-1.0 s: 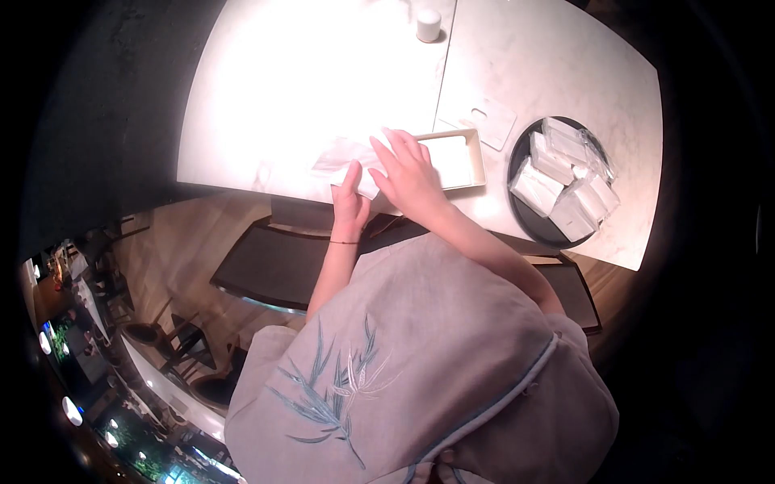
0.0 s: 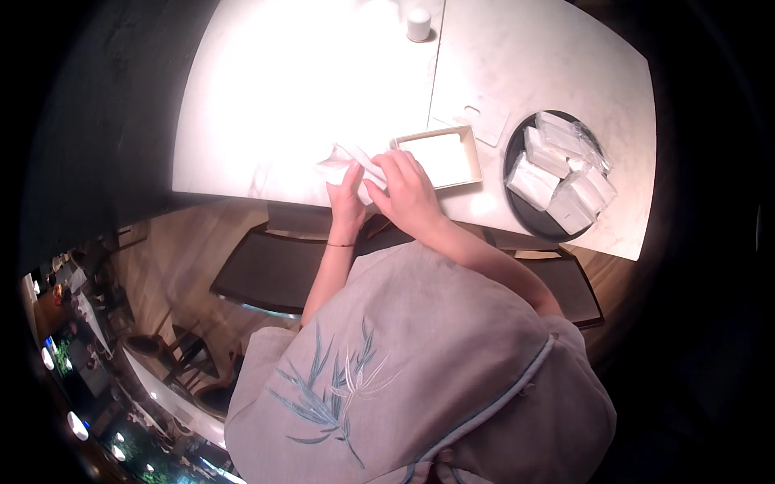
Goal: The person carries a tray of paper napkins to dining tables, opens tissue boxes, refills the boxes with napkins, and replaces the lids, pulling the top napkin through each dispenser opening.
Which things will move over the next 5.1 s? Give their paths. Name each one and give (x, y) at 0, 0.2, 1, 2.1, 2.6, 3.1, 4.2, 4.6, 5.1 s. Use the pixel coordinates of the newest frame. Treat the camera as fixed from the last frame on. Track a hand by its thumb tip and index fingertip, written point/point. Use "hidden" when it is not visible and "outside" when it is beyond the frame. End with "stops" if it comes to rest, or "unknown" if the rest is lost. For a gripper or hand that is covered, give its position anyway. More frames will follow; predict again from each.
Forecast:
plastic-wrapped napkin pack: (344, 171) (360, 181) (360, 112) (329, 147) stops
stack of white napkins: (367, 167) (370, 171) (505, 108) (548, 152) (468, 126) (432, 128) (443, 143) (436, 161) (429, 170)
slotted tissue box lid: (471, 116) (471, 116) (471, 116) (471, 116) (471, 116) (471, 116) (471, 116) (473, 113) (466, 95)
left hand: (357, 160)/(354, 150) (341, 155)/(367, 147) (373, 135)/(359, 112) (458, 221)/(472, 188) (455, 136)/(466, 112) (415, 120)/(421, 108) (418, 159)/(449, 145) (435, 187)/(453, 166) (429, 208)/(446, 190)
right hand: (372, 180)/(381, 159) (379, 169)/(394, 165) (521, 132)/(512, 111) (561, 157)/(553, 142) (512, 157)/(508, 154) (461, 194)/(449, 187) (501, 135)/(475, 148) (477, 138)/(492, 91) (459, 121)/(482, 78)

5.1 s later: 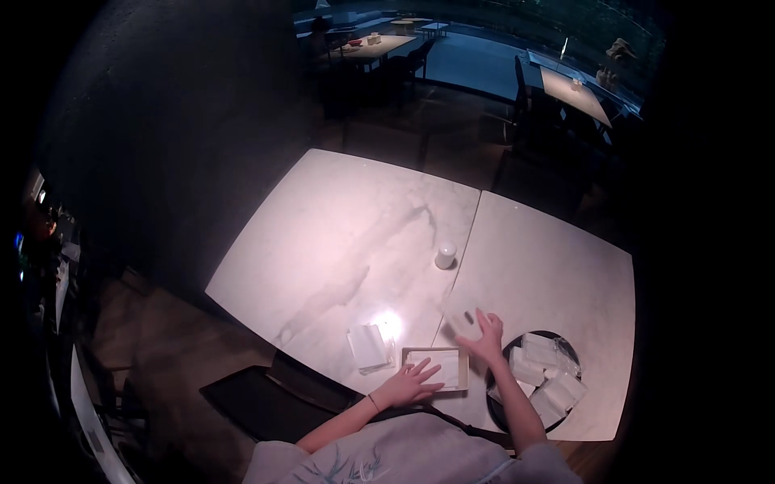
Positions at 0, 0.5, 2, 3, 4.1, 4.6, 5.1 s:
plastic-wrapped napkin pack: (368, 347) (368, 347) (368, 347) (368, 347) (368, 347) (368, 347) (419, 319)
stack of white napkins: (434, 369) hidden hidden (430, 366) (472, 322) (485, 297) (494, 273)
cream tissue box base: (435, 370) hidden hidden hidden (463, 333) (480, 308) (488, 286)
slotted tissue box lid: (467, 321) (433, 373) (423, 357) (431, 363) (472, 324) (486, 293) (495, 271)
left hand: (429, 392)/(442, 382) (394, 373)/(393, 372) (384, 353)/(391, 356) (423, 367)/(424, 362) (464, 300)/(446, 285) (405, 304)/(390, 293) (400, 329)/(380, 327)
right hand: (459, 340)/(480, 312) (444, 394)/(438, 358) (442, 382)/(448, 345) (436, 373)/(439, 364) (481, 341)/(494, 339) (505, 301)/(496, 311) (505, 288)/(500, 296)

